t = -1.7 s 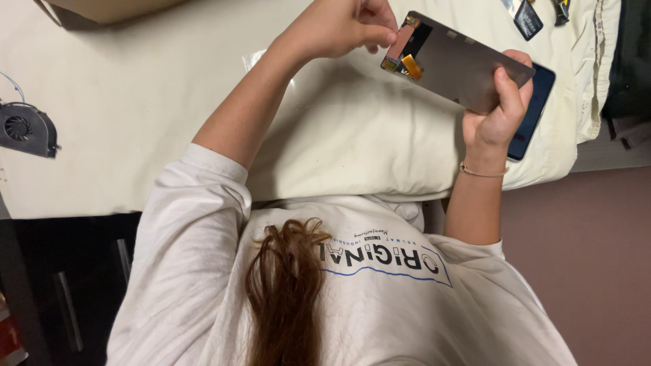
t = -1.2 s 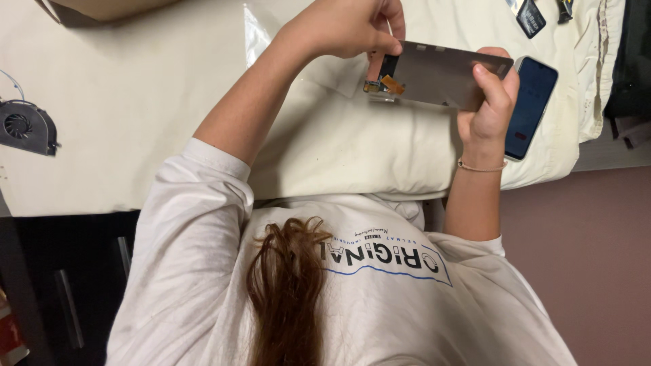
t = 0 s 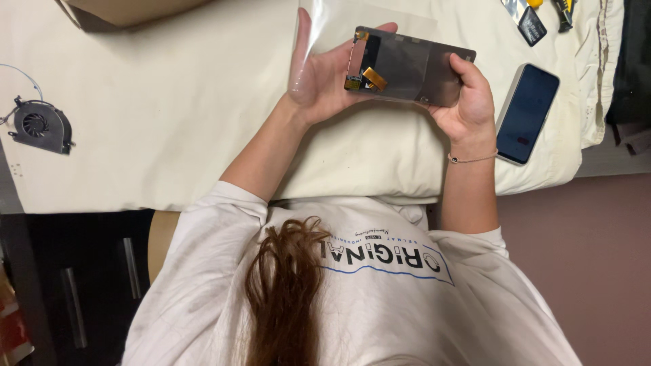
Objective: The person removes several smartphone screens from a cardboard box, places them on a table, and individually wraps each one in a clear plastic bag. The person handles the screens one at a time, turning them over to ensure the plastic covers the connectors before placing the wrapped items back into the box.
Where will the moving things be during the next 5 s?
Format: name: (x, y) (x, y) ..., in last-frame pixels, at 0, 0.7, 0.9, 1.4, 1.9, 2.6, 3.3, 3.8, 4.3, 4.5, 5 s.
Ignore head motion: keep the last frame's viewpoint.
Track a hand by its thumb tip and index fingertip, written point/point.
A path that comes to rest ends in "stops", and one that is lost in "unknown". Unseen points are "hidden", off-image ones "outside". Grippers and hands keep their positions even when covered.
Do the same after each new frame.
smartphone screen with orange flex cable: (409, 68) (379, 70) (375, 71) (367, 71) (358, 72) (386, 72) (377, 74) (373, 75) (367, 76) (359, 75) (354, 76)
clear plastic bag: (364, 56) (355, 58) (359, 59) (362, 59) (357, 60) (378, 61) (383, 64) (389, 66) (383, 67) (381, 67) (376, 70)
left hand: (300, 10)/(395, 29) (291, 20)/(377, 21) (295, 22)/(379, 24) (300, 22)/(390, 24) (307, 26)/(397, 30) (297, 21)/(378, 34) (307, 23)/(386, 37) (309, 22)/(390, 36) (308, 22)/(395, 36) (309, 23)/(395, 36) (316, 29)/(390, 37)
right hand: (451, 58)/(440, 57) (434, 72)/(432, 59) (429, 78)/(421, 66) (422, 75)/(411, 67) (417, 80)/(410, 69) (441, 77)/(442, 64) (434, 83)/(434, 68) (431, 84)/(431, 75) (425, 84)/(426, 62) (420, 86)/(425, 61) (418, 78)/(421, 67)

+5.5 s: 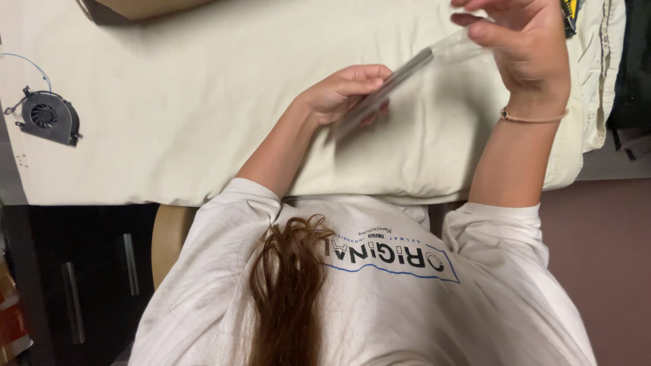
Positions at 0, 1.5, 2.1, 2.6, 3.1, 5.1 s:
smartphone screen with orange flex cable: (384, 91) (381, 76) (378, 74) (379, 74) (379, 60) hidden
clear plastic bag: (405, 75) (380, 73) (378, 71) (379, 72) (379, 55) hidden
left hand: (384, 85)/(394, 90) (367, 45)/(354, 37) (374, 57)/(369, 57) (350, 85)/(357, 82) (338, 27)/(338, 30) unknown
right hand: (464, 28)/(481, 6) (447, 43)/(471, 33) (434, 28)/(433, 25) (392, 40)/(393, 48) (457, 40)/(452, 39) unknown

